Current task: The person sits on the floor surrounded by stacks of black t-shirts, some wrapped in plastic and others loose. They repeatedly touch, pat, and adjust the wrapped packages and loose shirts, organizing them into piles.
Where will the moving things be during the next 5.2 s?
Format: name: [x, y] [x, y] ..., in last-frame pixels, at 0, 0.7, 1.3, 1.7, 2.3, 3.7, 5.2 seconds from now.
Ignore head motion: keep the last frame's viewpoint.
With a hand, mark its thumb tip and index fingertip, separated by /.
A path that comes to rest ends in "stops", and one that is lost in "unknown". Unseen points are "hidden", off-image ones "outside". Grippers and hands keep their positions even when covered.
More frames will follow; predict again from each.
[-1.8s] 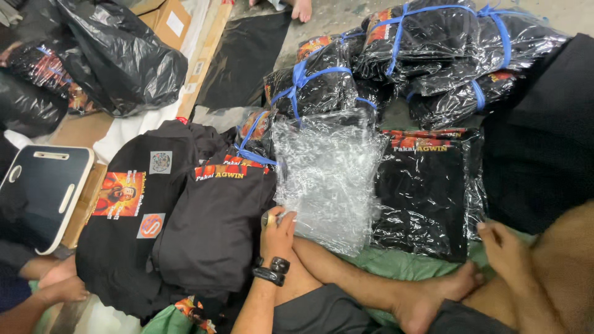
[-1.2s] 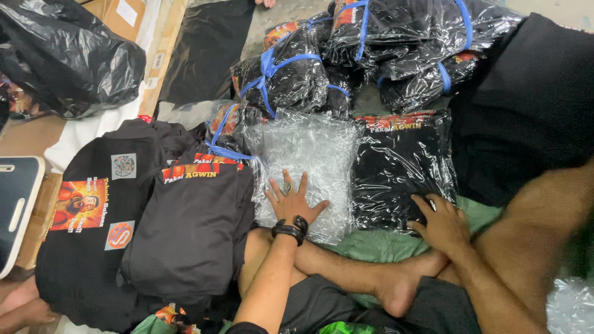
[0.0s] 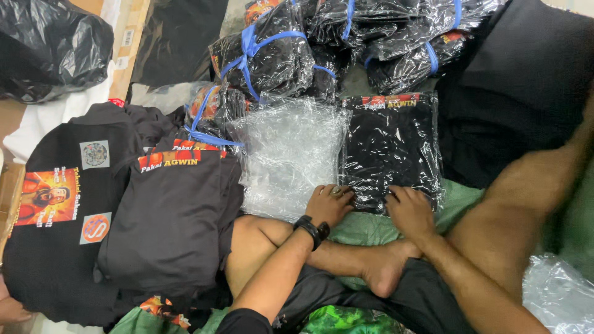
folded black printed t-shirt: [390, 153] [393, 157] [382, 142] [381, 150] [385, 152] [391, 151] [571, 53]
clear plastic shirt bag: [390, 153] [394, 157] [384, 142] [384, 150] [387, 153] [391, 157] [394, 161]
left hand: [352, 206]/[353, 193] [372, 168]/[377, 150] [364, 172]/[370, 152] [365, 170]/[370, 151] [367, 167]/[369, 148] [365, 167]/[366, 148] [381, 214]/[386, 181]
right hand: [387, 204]/[387, 198] [348, 207]/[345, 203] [354, 200]/[346, 200] [375, 221]/[374, 193] [399, 217]/[408, 210] [454, 205]/[460, 197] outside

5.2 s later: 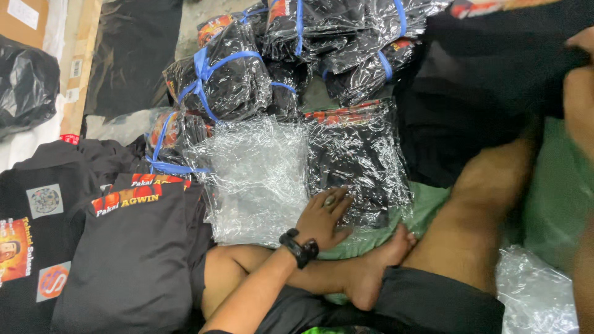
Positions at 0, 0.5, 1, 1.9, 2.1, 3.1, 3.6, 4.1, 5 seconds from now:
folded black printed t-shirt: [506, 60] [460, 85] stops
clear plastic shirt bag: [358, 174] [359, 173] [354, 172] [357, 176] [348, 171] [263, 179] [257, 179] stops
left hand: [352, 229]/[354, 195] [329, 239]/[333, 235] [333, 228]/[323, 220] [344, 197]/[352, 202] [317, 212]/[321, 211] [286, 213]/[271, 188] [267, 212]/[253, 190] [348, 199]/[344, 170] [345, 194]/[339, 167]
right hand: [563, 73]/[562, 49] [402, 229]/[388, 212] [398, 205]/[393, 202] [403, 211]/[408, 203] [392, 213]/[398, 206] [399, 197]/[411, 187] [336, 232]/[331, 221] [333, 230]/[332, 226] [382, 236]/[368, 211]

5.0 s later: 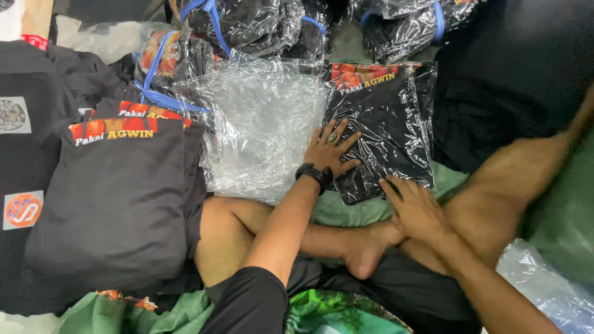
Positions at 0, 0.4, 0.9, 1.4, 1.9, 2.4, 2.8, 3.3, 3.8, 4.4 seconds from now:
folded black printed t-shirt: [379, 135] [377, 134] [377, 135] [381, 134] [430, 244] [592, 26] [512, 73] stops
clear plastic shirt bag: [379, 135] [376, 134] [377, 140] [379, 137] [376, 145] [381, 146] [374, 144] [369, 136] [376, 137] [332, 140]
left hand: [360, 163]/[359, 133] [361, 160]/[359, 132] [355, 151]/[357, 131] [371, 149]/[368, 123] [372, 166]/[370, 130] [337, 229]/[362, 205] [345, 203]/[345, 199] [339, 181]/[331, 180] [387, 177]/[386, 160] [290, 186]/[289, 173]
right hand: [391, 213]/[382, 185] [398, 209]/[406, 204] [411, 198]/[414, 190] [375, 181]/[363, 169] [481, 216]/[455, 205] outside [429, 204]/[418, 182] [412, 176]/[415, 177] [414, 173]/[427, 165] [375, 174]/[377, 168]

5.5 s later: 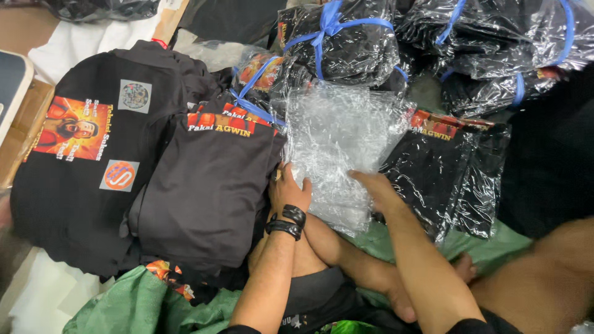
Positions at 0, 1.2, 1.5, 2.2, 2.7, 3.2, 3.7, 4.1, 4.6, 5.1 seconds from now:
stack of empty clear plastic bags: [336, 158] outside outside outside outside outside stops
folded black printed t-shirt: [425, 176] [425, 176] [425, 176] [425, 176] [425, 176] [427, 172] [446, 170] [442, 171] [439, 174] [446, 175]
clear plastic shirt bag: [425, 176] [425, 176] [425, 176] [425, 176] [425, 176] [427, 172] [445, 170] [441, 171] [439, 174] [445, 178]
left hand: [305, 181]/[289, 166] [331, 187]/[331, 178] [335, 189]/[333, 182] [335, 195]/[331, 184] [356, 208]/[358, 194] [382, 201]/[364, 188] [397, 206]/[401, 194] [387, 203]/[383, 199] [382, 202]/[382, 197] [389, 238]/[382, 231]
right hand: [346, 174]/[354, 177] outside outside outside outside [528, 285]/[538, 275] [452, 223]/[451, 211] [445, 224]/[447, 217] [447, 226]/[449, 225] [441, 254]/[450, 259]

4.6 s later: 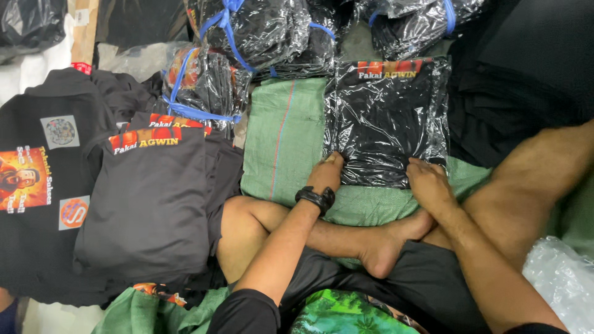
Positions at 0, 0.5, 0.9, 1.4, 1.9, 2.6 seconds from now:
folded black printed t-shirt: [382, 125] [383, 126] [381, 127] [380, 123] [381, 205] outside
clear plastic shirt bag: [382, 125] [383, 129] [382, 129] [380, 126] [374, 142] [374, 140]
left hand: [339, 167]/[339, 161] [346, 202]/[341, 196] [347, 195]/[345, 179] [363, 155]/[356, 138] [386, 142]/[380, 115] [342, 179]/[342, 146]
right hand: [406, 174]/[409, 173] [400, 204]/[411, 206] [371, 200]/[370, 180] [375, 176]/[368, 164] [390, 252]/[384, 243] outside

